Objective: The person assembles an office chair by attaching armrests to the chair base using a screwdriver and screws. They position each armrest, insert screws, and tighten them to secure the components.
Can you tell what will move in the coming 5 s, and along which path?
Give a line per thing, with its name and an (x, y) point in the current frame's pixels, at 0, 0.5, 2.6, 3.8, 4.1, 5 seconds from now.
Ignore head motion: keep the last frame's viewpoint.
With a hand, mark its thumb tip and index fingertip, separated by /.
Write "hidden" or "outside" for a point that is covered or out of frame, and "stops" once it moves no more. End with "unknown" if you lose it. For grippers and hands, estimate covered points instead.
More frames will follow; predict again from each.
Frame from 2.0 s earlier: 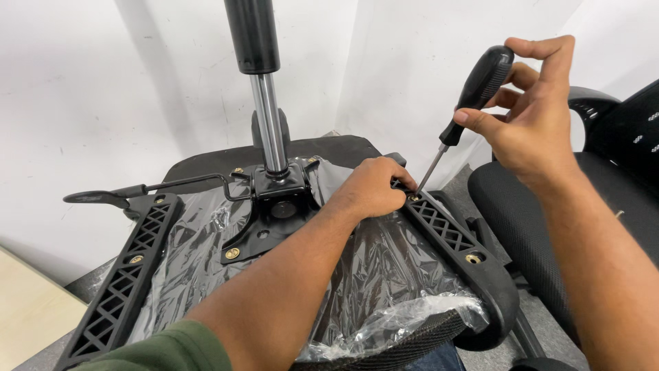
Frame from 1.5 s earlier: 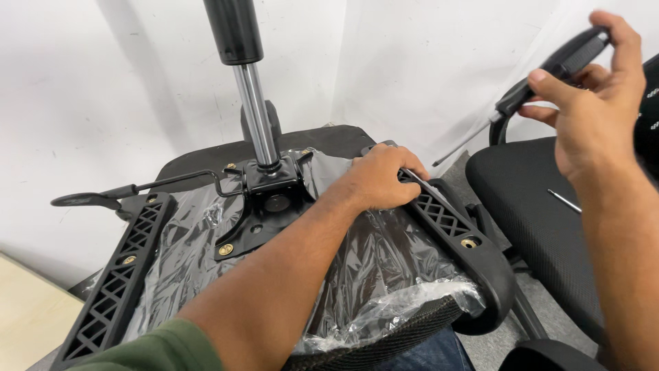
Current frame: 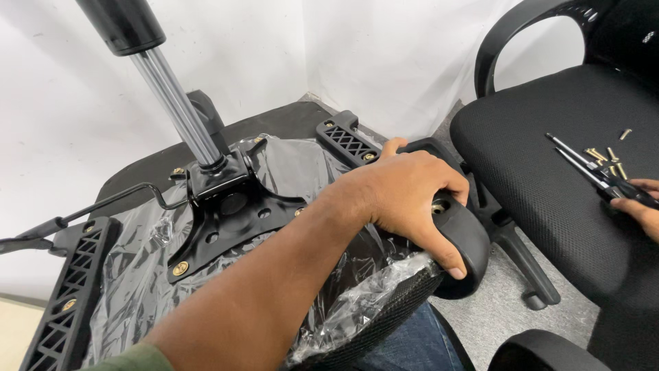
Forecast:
large black-handled screwdriver: (621, 190) (607, 178) stops
left hand: (453, 280)/(443, 222) (459, 275)/(456, 220) (445, 256)/(460, 197) (447, 258)/(460, 207) stops
right hand: (613, 204)/(626, 189) (600, 186)/(611, 174) (596, 184)/(609, 175) (586, 175)/(600, 171) (590, 169)/(602, 166) unknown

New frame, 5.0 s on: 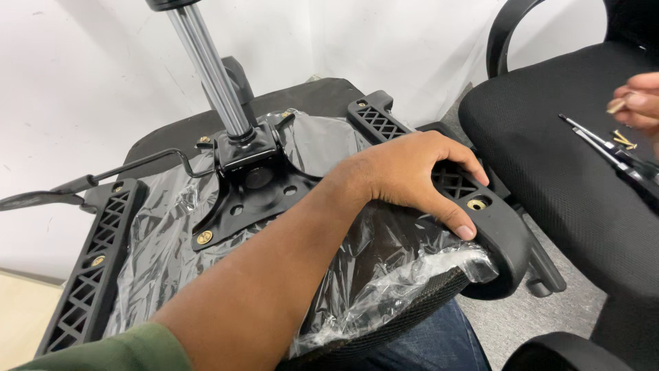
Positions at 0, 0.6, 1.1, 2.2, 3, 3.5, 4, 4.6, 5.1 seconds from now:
large black-handled screwdriver: (636, 177) (636, 177) (636, 177) (636, 177) (636, 177) (636, 177) (650, 179) (629, 180) outside
brass screw: hidden (512, 192) (530, 198) hidden (521, 238) (483, 221) (477, 207) stops
left hand: (464, 241)/(481, 190) (470, 249)/(479, 189) (477, 259)/(486, 201) (463, 258)/(474, 203) (471, 230)/(486, 207) (466, 224)/(486, 209) (467, 222)/(488, 207) (472, 216)/(484, 201) (471, 214)/(483, 199)

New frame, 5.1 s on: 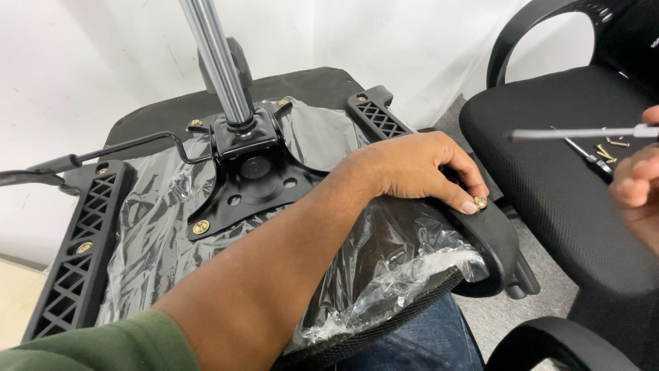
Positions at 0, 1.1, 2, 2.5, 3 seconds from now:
large black-handled screwdriver: (644, 132) (641, 137) (627, 140) (599, 84) (586, 100)
left hand: (473, 214)/(483, 200) (450, 237)/(478, 151) (455, 240)/(497, 201) (471, 237)/(492, 206) (475, 226)/(483, 212)
right hand: (651, 150)/(653, 148) (588, 225)/(578, 203) (641, 162)/(584, 146) (643, 49)/(596, 85) (655, 59)/(580, 110)

